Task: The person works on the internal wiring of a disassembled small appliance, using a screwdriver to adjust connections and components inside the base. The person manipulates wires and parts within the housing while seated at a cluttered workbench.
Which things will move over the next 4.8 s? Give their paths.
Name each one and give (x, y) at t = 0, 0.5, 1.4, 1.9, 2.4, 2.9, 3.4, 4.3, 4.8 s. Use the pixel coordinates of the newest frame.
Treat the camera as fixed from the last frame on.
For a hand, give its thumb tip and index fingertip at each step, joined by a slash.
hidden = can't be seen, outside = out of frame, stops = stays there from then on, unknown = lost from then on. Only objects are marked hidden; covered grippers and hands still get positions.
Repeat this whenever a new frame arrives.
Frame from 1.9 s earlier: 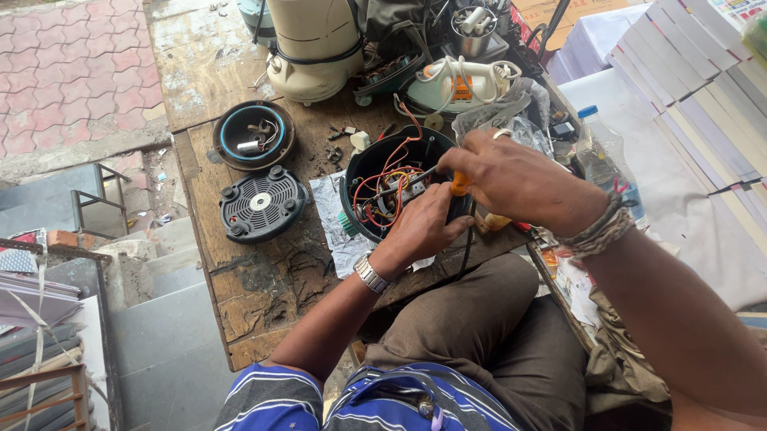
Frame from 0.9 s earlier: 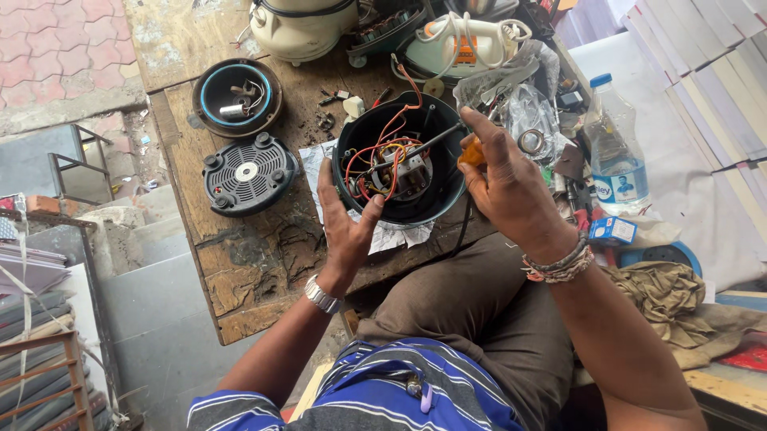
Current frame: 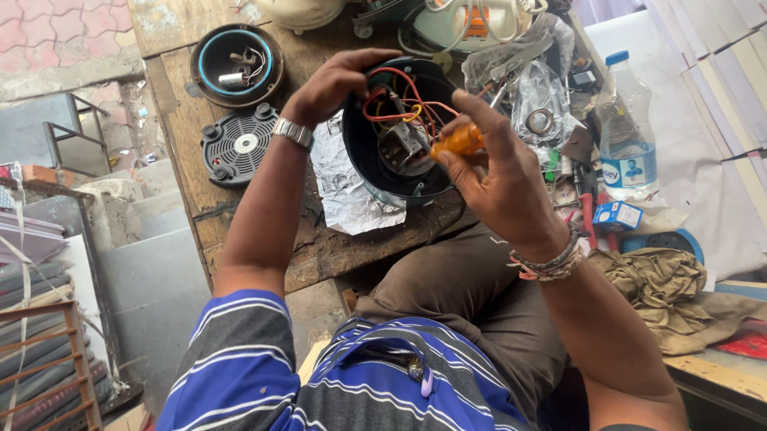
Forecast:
dark green appliance housing with motor and wires: (407, 132) (403, 134) (410, 131) (420, 131) (416, 143) (413, 140) (408, 148) (418, 144) (418, 144)
orange-handled screwdriver: (457, 141) (395, 107) (374, 113) (371, 129) (368, 145) (366, 150) (364, 155) (500, 179) (477, 192)
left hand: (364, 91)/(398, 53) (375, 84)/(402, 46) (383, 80)/(402, 48) (369, 82)/(373, 54) (343, 134)/(347, 120) (337, 135)/(339, 111) (346, 131)/(347, 122) (426, 241)/(446, 217) (449, 426)/outside
right hand: (443, 157)/(462, 97) (385, 119)/(385, 66) (367, 127)/(353, 85) (348, 99)/(345, 96) (368, 121)/(352, 125) (319, 141)/(310, 149) (337, 147)/(343, 127) (472, 178)/(509, 139) (453, 189)/(484, 152)

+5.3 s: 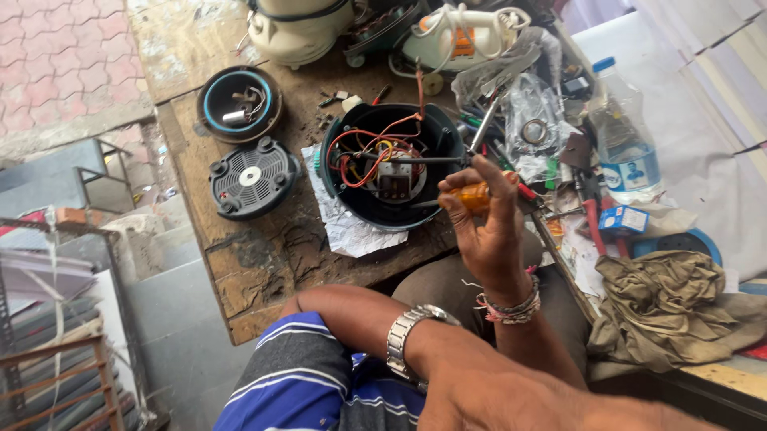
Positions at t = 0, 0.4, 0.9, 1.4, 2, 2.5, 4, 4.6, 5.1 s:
dark green appliance housing with motor and wires: (391, 166) (391, 166) (392, 142) (401, 138) (414, 139) (403, 143) (410, 156) stops
orange-handled screwdriver: (467, 198) (478, 186) (397, 152) (382, 144) hidden hidden hidden (346, 162) hidden
right hand: (445, 199)/(481, 158) (455, 191)/(516, 145) (377, 162)/(386, 120) (363, 157)/(367, 114) (337, 132)/(333, 118) (348, 163)/(338, 168) (342, 164)/(342, 174) (322, 170)/(317, 165) (323, 173)/(339, 185)

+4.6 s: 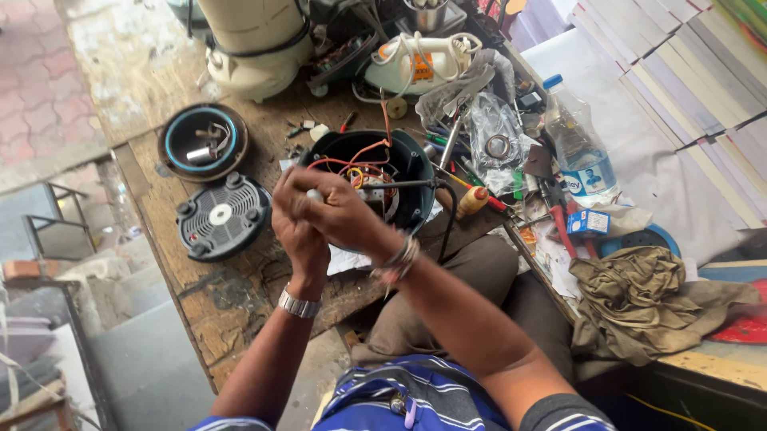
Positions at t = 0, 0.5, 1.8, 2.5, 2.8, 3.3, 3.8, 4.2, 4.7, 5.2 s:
orange-handled screwdriver: (315, 198) hidden hidden hidden (328, 211) (329, 205) (330, 198) (330, 193) (473, 185) (524, 179)
left hand: (313, 193)/(298, 169) (312, 199)/(311, 174) (346, 215)/(344, 202) (347, 212)/(341, 196) (344, 215)/(339, 196) (341, 215)/(335, 202) (341, 221)/(336, 211) (343, 214)/(329, 177) (316, 201)/(296, 146) (329, 178)/(331, 134)
right hand: (292, 207)/(286, 203) (294, 209)/(311, 219) (282, 203)/(275, 211) (287, 173)/(292, 168) (269, 180)/(273, 186) (275, 191)/(296, 195) (271, 200)/(290, 202) (310, 207)/(312, 174) (464, 185)/(508, 139) (507, 183)/(565, 145)

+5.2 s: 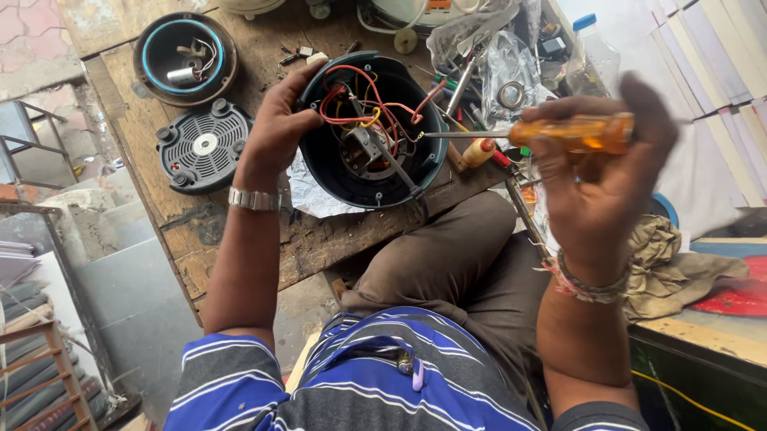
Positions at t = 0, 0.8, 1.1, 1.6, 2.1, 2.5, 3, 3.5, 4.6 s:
dark green appliance housing with motor and wires: (373, 132) (414, 148) (413, 148) (412, 149) (411, 150) (407, 150) (397, 142) (375, 145) (374, 147)
orange-handled screwdriver: (557, 133) (513, 174) (513, 175) (514, 175) (502, 177) (501, 184) (484, 161) hidden (458, 137)
left hand: (324, 116)/(328, 63) (355, 127)/(374, 70) (352, 130)/(371, 74) (352, 130)/(370, 75) (352, 133)/(370, 77) (352, 132)/(368, 77) (338, 126)/(349, 71) (316, 136)/(318, 80) (314, 130)/(314, 96)
right hand: (535, 137)/(618, 95) (492, 177)/(523, 147) (491, 177)/(522, 150) (491, 180)/(523, 149) (485, 185)/(504, 158) (484, 194)/(487, 175) (491, 163)/(485, 146) (468, 115)/(457, 138) (464, 103)/(453, 118)

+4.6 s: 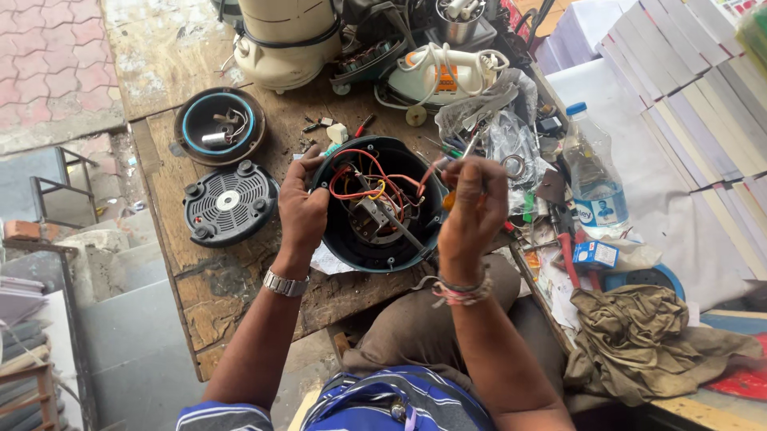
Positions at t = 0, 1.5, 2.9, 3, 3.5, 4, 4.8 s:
orange-handled screwdriver: (452, 200) (462, 178) (452, 195) hidden hidden hidden hidden
right hand: (457, 172)/(448, 183) (442, 181)/(449, 187) (466, 156)/(457, 166) (453, 166)/(441, 173) (444, 179)/(436, 182) (441, 169)/(439, 181) (434, 184)/(436, 202)

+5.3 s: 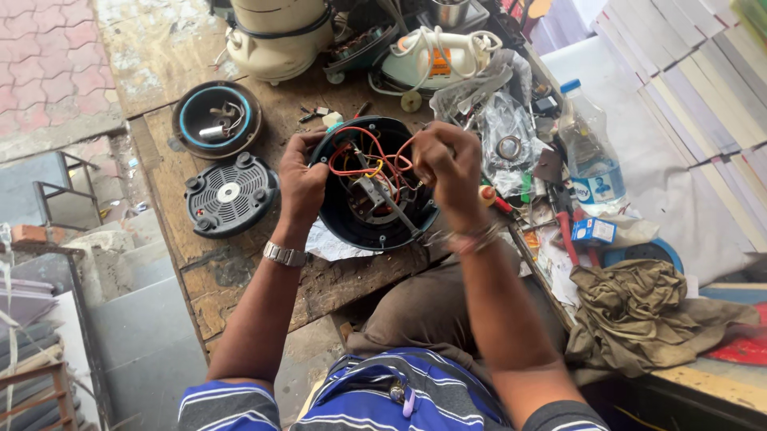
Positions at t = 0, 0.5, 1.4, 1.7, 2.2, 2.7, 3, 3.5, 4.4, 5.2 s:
dark green appliance housing with motor and wires: (374, 183) (373, 185) (376, 182) (377, 181) (377, 181) (377, 181) (377, 183) (375, 174) (391, 191) (389, 190)
orange-handled screwdriver: hidden (451, 174) (439, 166) (436, 165) (431, 164) (440, 156) (433, 169) (435, 154) (453, 150) (449, 151)
left hand: (323, 163)/(327, 135) (321, 166)/(325, 137) (324, 159)/(328, 132) (326, 159)/(328, 133) (325, 160)/(329, 133) (325, 161)/(329, 134) (325, 162)/(330, 134) (324, 174)/(321, 140) (353, 163)/(367, 127) (354, 161)/(366, 127)
right hand: (429, 141)/(428, 158) (470, 139)/(457, 147) (433, 164)/(460, 145) (418, 171)/(424, 145) (411, 144)/(436, 131) (422, 174)/(434, 136) (423, 181)/(417, 148) (430, 169)/(422, 128) (445, 158)/(445, 122) (440, 161)/(438, 126)

